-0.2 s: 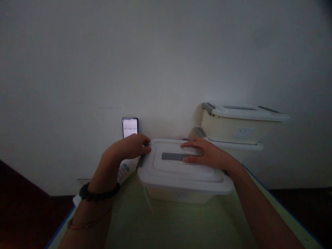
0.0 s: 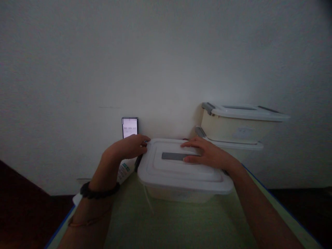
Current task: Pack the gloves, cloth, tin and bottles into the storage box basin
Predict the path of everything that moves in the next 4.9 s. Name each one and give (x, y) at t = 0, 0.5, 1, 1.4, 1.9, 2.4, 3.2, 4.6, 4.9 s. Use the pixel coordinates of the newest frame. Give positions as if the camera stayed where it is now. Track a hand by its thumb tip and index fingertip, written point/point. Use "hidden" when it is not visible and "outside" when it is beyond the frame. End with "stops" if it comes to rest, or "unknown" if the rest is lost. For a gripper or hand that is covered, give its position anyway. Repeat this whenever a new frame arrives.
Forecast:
cream plastic storage box basin: (179, 194) (180, 193) (179, 193) (179, 193) (180, 192) (180, 193) (177, 190) (177, 188) (174, 189)
left hand: (146, 150)/(154, 147) (159, 140)/(161, 136) (175, 152)/(174, 142) (181, 160)/(184, 149) (181, 159)/(184, 149) (182, 160)/(184, 149) (181, 159)/(183, 148) (155, 130)/(155, 134) (149, 135)/(148, 141)
right hand: (185, 161)/(181, 148) (186, 159)/(181, 147) (209, 151)/(205, 146) (213, 156)/(222, 168) (215, 156)/(226, 171) (218, 156)/(227, 171) (216, 156)/(222, 172) (192, 157)/(186, 143) (185, 157)/(181, 143)

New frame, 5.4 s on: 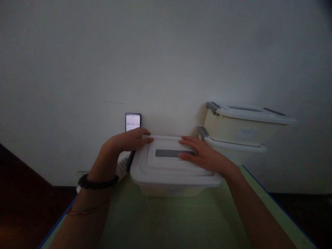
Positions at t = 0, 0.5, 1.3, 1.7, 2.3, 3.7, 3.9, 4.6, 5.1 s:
white plastic lid with grey handle: (175, 158) (172, 157) (174, 156) (188, 143) (174, 132) (196, 137) (195, 138) (220, 151) (244, 181)
cream plastic storage box basin: (172, 189) (174, 171) stops
left hand: (155, 139)/(150, 138) (163, 143)/(161, 136) (162, 136)/(162, 129) (165, 121)/(162, 107) (148, 107)/(149, 112) (172, 111)/(167, 105) (172, 111)/(168, 106) (187, 131)/(185, 139) (187, 138)/(183, 143)
right hand: (181, 157)/(179, 143) (174, 153)/(173, 151) (166, 154)/(177, 155) (186, 140)/(196, 136) (200, 133)/(210, 112) (194, 140)/(201, 147) (197, 138)/(200, 146) (218, 131)/(233, 150) (244, 165)/(257, 180)

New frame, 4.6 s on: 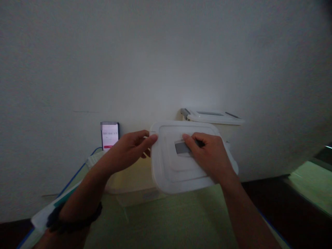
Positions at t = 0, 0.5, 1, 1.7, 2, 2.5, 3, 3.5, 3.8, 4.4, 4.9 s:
white plastic lid with grey handle: (190, 154) (220, 180) (219, 184) (214, 190) (209, 188) (217, 209) stops
cream plastic storage box basin: (141, 180) (141, 180) (141, 180) (141, 180) (141, 180) (150, 174) (152, 173) (151, 173) (151, 171) (208, 166) (214, 176)
left hand: (158, 139)/(158, 146) (160, 145)/(158, 149) (154, 148)/(153, 150) (152, 149)/(153, 150) (152, 148)/(152, 149) (141, 143)/(141, 144) (140, 152)/(140, 144) (137, 147)/(132, 149) (135, 145)/(126, 153) (177, 150)/(172, 133) (186, 160)/(186, 149)
right hand: (185, 137)/(197, 152) (213, 163)/(223, 175) (213, 171)/(215, 177) (197, 191)/(201, 182) (198, 185)/(200, 181) (174, 144)/(175, 149) (174, 156)/(174, 151) (177, 156)/(173, 150) (184, 150)/(178, 145) (233, 146)/(225, 140) (228, 155)/(223, 150)

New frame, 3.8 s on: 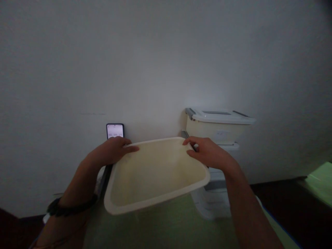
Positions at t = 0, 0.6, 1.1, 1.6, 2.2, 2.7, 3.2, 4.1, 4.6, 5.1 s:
cream plastic storage box basin: (157, 174) (216, 169) (223, 179) (230, 178) stops
pink cloth with grey trim: hidden hidden (167, 153) (167, 153) (167, 153) (161, 158) (147, 181) (145, 191) (133, 195) (144, 203)
left hand: (140, 148)/(131, 155) (183, 152)/(177, 134) (192, 163)/(192, 151) (156, 176)/(159, 167) (146, 191)/(149, 182) (140, 186)/(145, 176) (141, 189)/(141, 171) (143, 194)/(146, 186) unknown
right hand: (189, 152)/(183, 147) (242, 147)/(234, 141) (236, 156)/(231, 151) (183, 166)/(170, 160) (158, 175)/(161, 161) (164, 163)/(164, 156) (156, 188)/(154, 180) (161, 190)/(154, 180) (158, 189)/(153, 188) unknown

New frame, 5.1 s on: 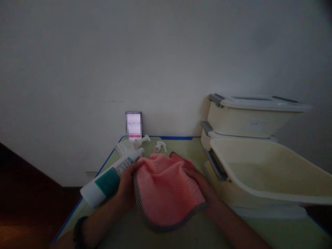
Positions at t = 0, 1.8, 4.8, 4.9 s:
pink cloth with grey trim: (166, 189) (167, 185) (154, 192) (157, 195)

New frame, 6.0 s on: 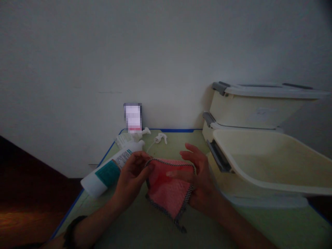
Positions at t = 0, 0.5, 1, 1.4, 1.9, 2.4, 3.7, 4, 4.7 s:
pink cloth with grey trim: (170, 187) (171, 186) (171, 187) (168, 184) (185, 135) (172, 144) (193, 143) (197, 144) (187, 141)
left hand: (154, 164)/(148, 161) (160, 174)/(158, 173) (162, 177)/(164, 179) (159, 163)/(157, 161) (153, 102)/(152, 98) (147, 119)/(152, 115) (158, 125)/(165, 112) (167, 127)/(174, 120) (159, 107)/(168, 106)
right hand: (175, 191)/(169, 179) (173, 187)/(177, 193) (178, 173)/(178, 180) (176, 169)/(178, 171) (216, 96)/(216, 94) (202, 125)/(198, 106) (222, 105)/(215, 109) (228, 95)/(222, 98) (211, 107)/(213, 100)

